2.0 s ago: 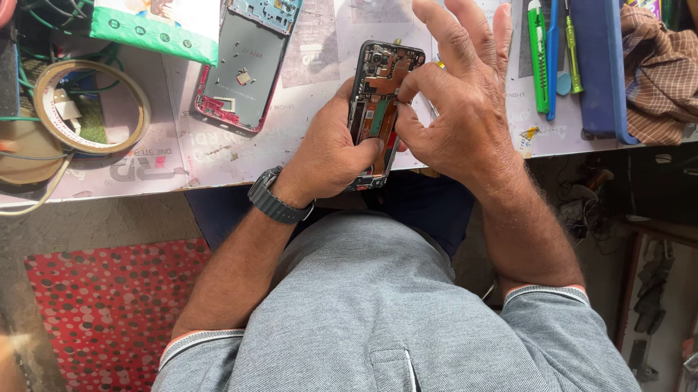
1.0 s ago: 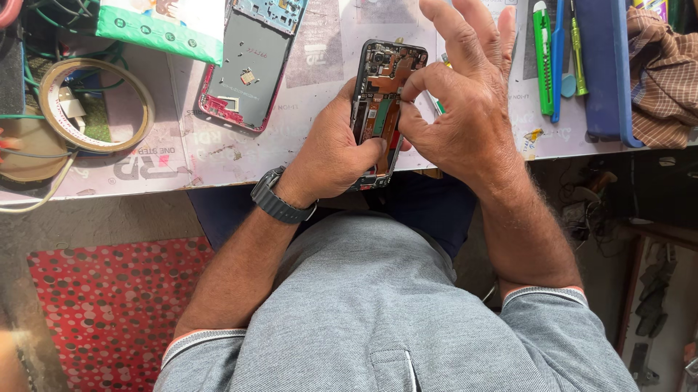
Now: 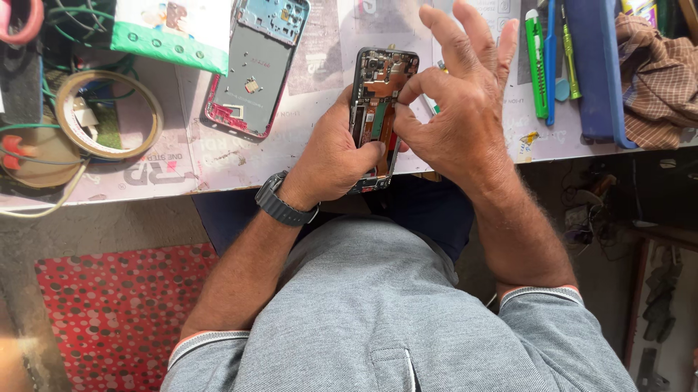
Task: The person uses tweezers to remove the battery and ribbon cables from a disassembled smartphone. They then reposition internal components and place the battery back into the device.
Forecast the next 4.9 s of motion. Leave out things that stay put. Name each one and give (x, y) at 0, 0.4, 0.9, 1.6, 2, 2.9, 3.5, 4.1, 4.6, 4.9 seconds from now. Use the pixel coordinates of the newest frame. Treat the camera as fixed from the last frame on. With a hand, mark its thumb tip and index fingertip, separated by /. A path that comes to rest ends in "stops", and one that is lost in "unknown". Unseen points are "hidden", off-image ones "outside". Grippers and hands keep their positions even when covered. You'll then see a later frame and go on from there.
left hand: (375, 148)/(390, 90) (374, 147)/(387, 92) (373, 146)/(385, 93) (375, 147)/(387, 94) (374, 148)/(386, 93) (375, 147)/(387, 94) (378, 149)/(392, 95) (379, 148)/(390, 96) (379, 148)/(394, 98) (379, 150)/(385, 105)
right hand: (403, 104)/(410, 108) (398, 106)/(408, 108) (395, 106)/(407, 110) (397, 107)/(407, 109) (399, 107)/(407, 111) (399, 107)/(407, 111) (398, 110)/(409, 111) (401, 110)/(412, 115) (429, 125)/(486, 79) (402, 130)/(432, 70)

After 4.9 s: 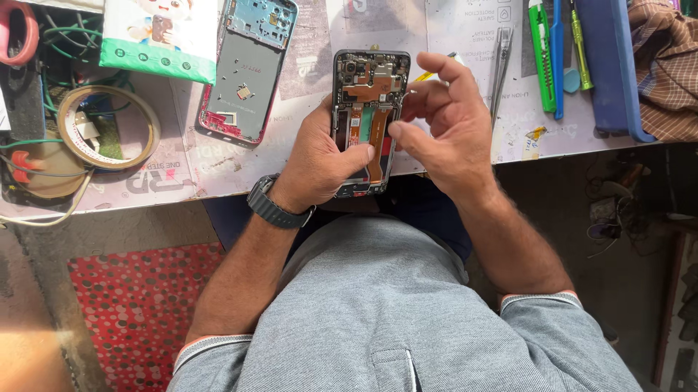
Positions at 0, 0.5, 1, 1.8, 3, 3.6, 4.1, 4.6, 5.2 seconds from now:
disassembled smartphone with exposed circuit board: (368, 122) (375, 111) (369, 100) (370, 96) (375, 99) (376, 100) (373, 97) stops
left hand: (371, 147)/(376, 100) (377, 142)/(375, 95) (374, 118)/(355, 33) (378, 92)/(356, 13) (384, 93)/(360, 12) (359, 81)/(361, 18) (378, 94)/(355, 21) (387, 103)/(356, 3) (382, 98)/(360, 9)
right hand: (394, 125)/(424, 60) (404, 113)/(429, 52) (390, 114)/(419, 59) (396, 104)/(409, 46) (404, 96)/(418, 38) (405, 96)/(419, 43) (402, 99)/(415, 42) stops

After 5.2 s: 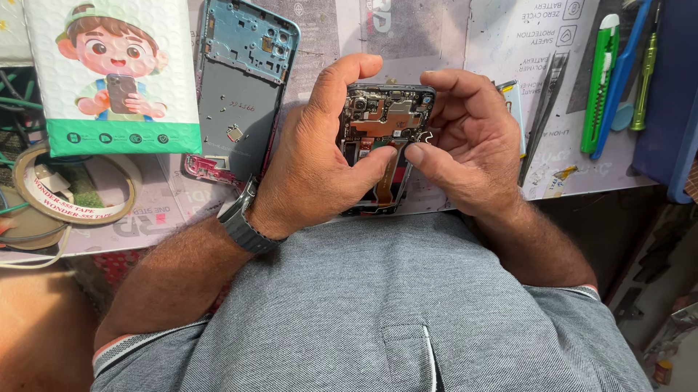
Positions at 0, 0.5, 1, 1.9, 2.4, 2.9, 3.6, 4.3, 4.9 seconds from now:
disassembled smartphone with exposed circuit board: (382, 147) (384, 147) (384, 147) (384, 146) (384, 148) (383, 147) (382, 147) (383, 146) (403, 130)
left hand: (392, 152)/(374, 56) (392, 147)/(372, 65) (393, 143)/(373, 68) (393, 141)/(373, 64) (396, 141)/(373, 65) (396, 143)/(373, 65) (396, 141)/(373, 67) (397, 140)/(375, 69) (376, 136)/(373, 63)
right hand: (414, 147)/(431, 83) (411, 140)/(429, 83) (415, 142)/(430, 83) (412, 140)/(429, 84) (414, 143)/(430, 83) (412, 143)/(428, 84) (410, 141)/(425, 83) (410, 140)/(425, 80) (439, 128)/(465, 62)

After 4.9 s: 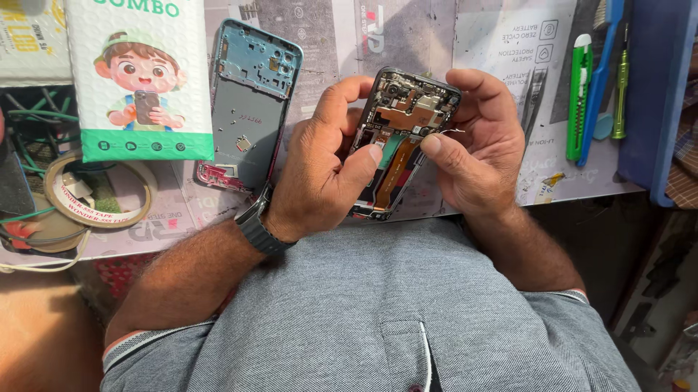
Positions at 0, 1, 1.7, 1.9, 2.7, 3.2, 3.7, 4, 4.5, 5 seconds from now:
disassembled smartphone with exposed circuit board: (397, 143) (393, 147) (396, 153) (398, 152) (388, 154) (395, 151) stops
left hand: (372, 148)/(369, 84) (372, 143)/(375, 88) (371, 154)/(389, 103) (369, 152)/(387, 109) (380, 139)/(384, 107) (362, 148)/(391, 110) (381, 145)/(387, 100) (380, 138)/(389, 101) (379, 140)/(386, 110) (376, 136)/(382, 108)

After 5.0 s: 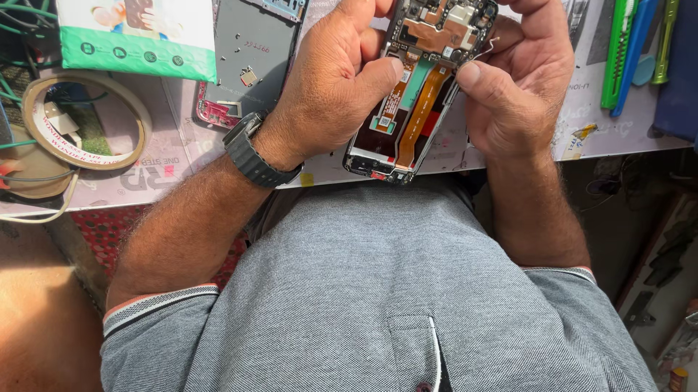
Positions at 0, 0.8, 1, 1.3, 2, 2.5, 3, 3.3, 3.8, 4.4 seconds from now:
disassembled smartphone with exposed circuit board: (421, 83) (409, 80) (407, 80) (407, 80) (411, 79) (413, 79) (414, 80) (415, 79) (417, 79) (424, 76)
left hand: (398, 62)/(407, 24) (389, 61)/(409, 12) (386, 63)/(403, 12) (386, 65)/(403, 12) (387, 64)/(407, 10) (390, 64)/(408, 12) (390, 65)/(408, 13) (389, 65)/(407, 13) (393, 65)/(411, 18) (399, 61)/(416, 11)
right hand: (470, 68)/outside (452, 72)/outside (451, 74)/outside (452, 75)/outside (458, 73)/outside (460, 75)/outside (462, 74)/outside (462, 74)/outside (465, 74)/outside (472, 68)/outside

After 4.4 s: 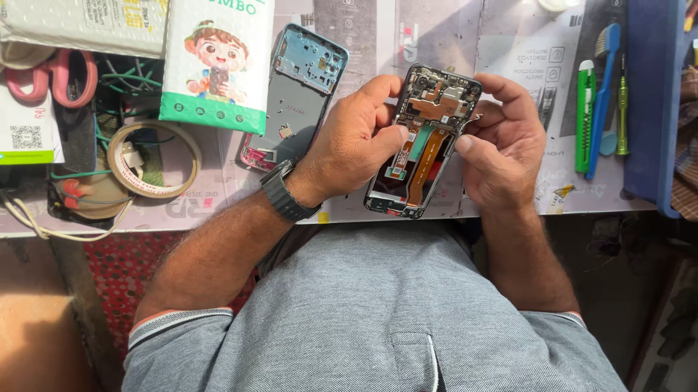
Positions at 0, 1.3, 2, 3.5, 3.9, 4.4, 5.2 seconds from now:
disassembled smartphone with exposed circuit board: (422, 142) (418, 141) (418, 140) (418, 139) (424, 136) (420, 137) (394, 141)
left hand: (402, 129)/(417, 93) (399, 129)/(409, 97) (397, 128)/(407, 96) (397, 128)/(409, 96) (406, 125)/(416, 87) (395, 126)/(409, 98) (378, 128)/(386, 104)
right hand: (462, 138)/(482, 80) (458, 143)/(477, 80) (456, 144)/(475, 82) (456, 144)/(475, 82) (461, 138)/(481, 80) (460, 143)/(477, 84) (467, 176)/(515, 147)

